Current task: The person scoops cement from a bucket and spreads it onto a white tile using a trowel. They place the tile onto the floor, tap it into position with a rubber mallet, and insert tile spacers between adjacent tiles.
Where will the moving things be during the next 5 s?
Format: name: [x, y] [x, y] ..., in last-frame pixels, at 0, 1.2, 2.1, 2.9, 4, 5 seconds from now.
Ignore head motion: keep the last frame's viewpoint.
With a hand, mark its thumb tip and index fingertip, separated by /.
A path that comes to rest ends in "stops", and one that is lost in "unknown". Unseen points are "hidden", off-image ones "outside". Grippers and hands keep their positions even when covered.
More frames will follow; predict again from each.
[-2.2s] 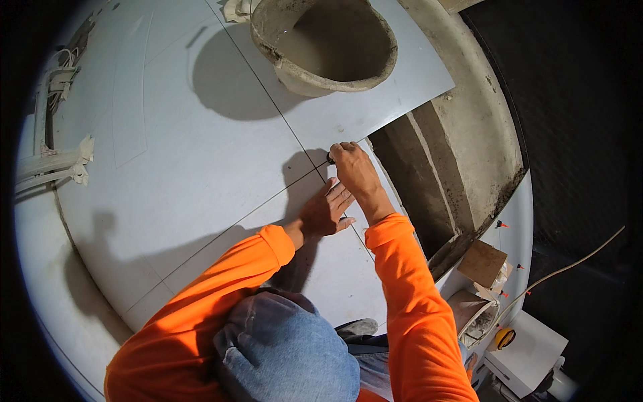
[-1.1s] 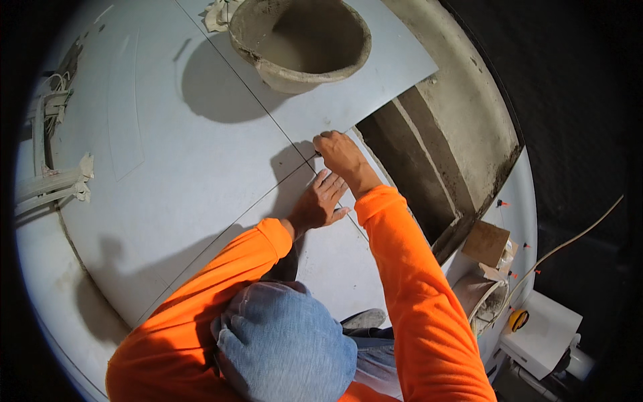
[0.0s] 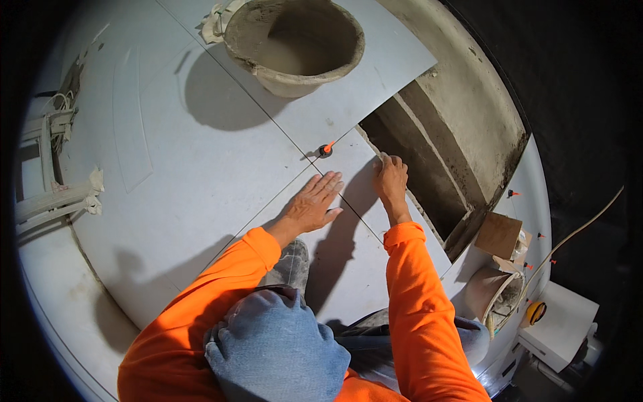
black and orange tile leveling spacer: hidden hidden hidden hidden [478, 248] [425, 228]
left hand: [339, 210]/[340, 183] [325, 209]/[329, 181] [248, 218]/[236, 198] [233, 240]/[226, 231] [334, 217]/[340, 191] [325, 208]/[326, 181]
right hand: [375, 165]/[382, 154] [454, 189]/[460, 176] [497, 231]/[497, 233] [506, 218]/[508, 220] [489, 231]/[480, 235] [419, 230]/[425, 219]

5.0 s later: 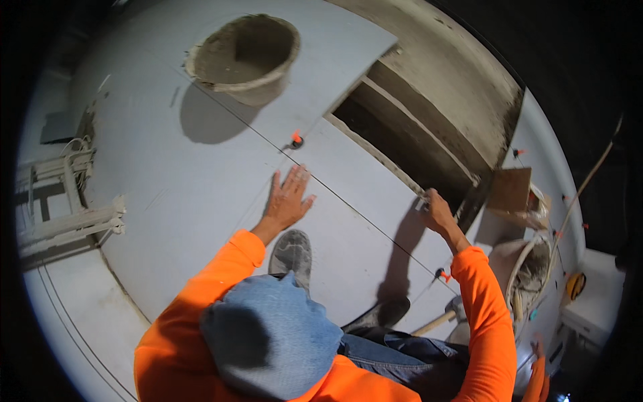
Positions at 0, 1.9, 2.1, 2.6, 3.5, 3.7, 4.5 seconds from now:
black and orange tile leveling spacer: [424, 205] [535, 194] [538, 189] [529, 201] hidden hidden hidden
right hand: [418, 209]/[424, 196] [539, 198]/[538, 190] [540, 195]/[539, 189] [530, 202]/[535, 197] [392, 274]/[412, 262] stops

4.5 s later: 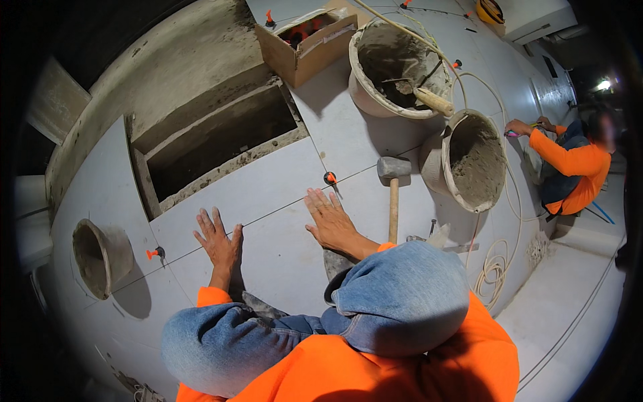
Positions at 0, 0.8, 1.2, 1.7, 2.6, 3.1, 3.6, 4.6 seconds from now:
left hand: [239, 227]/[214, 209] [233, 251]/[214, 234] [212, 256]/[193, 247] [200, 210]/[182, 199] [201, 261]/[183, 254] [196, 259]/[177, 257] unknown
right hand: [308, 227]/[308, 198] [322, 221]/[320, 193] [325, 216]/[322, 189] unknown

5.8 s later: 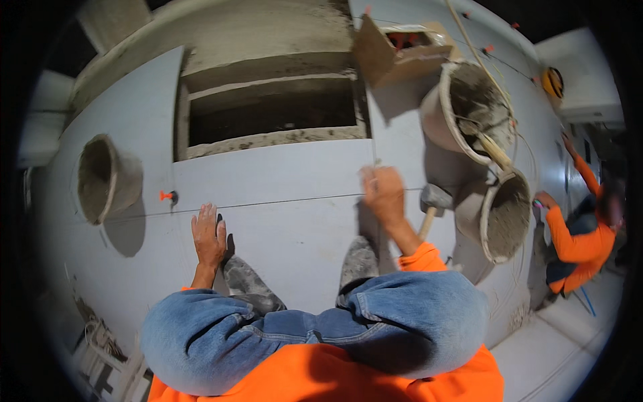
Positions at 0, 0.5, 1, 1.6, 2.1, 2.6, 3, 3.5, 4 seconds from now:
left hand: [221, 222]/[215, 207] [171, 163]/[163, 169] [179, 171]/[168, 175] [180, 171]/[169, 179] [184, 162]/[170, 170] [199, 160]/[173, 170] [200, 162]/[177, 167] [229, 196]/[208, 180] [224, 220]/[210, 199]
right hand: [363, 179]/[368, 175] [382, 147]/[401, 150] [383, 150]/[404, 153] [388, 146]/[406, 153] [388, 144]/[406, 151] [385, 147]/[399, 155] [374, 144]/[390, 150] [375, 146]/[391, 152] [370, 145]/[386, 150]

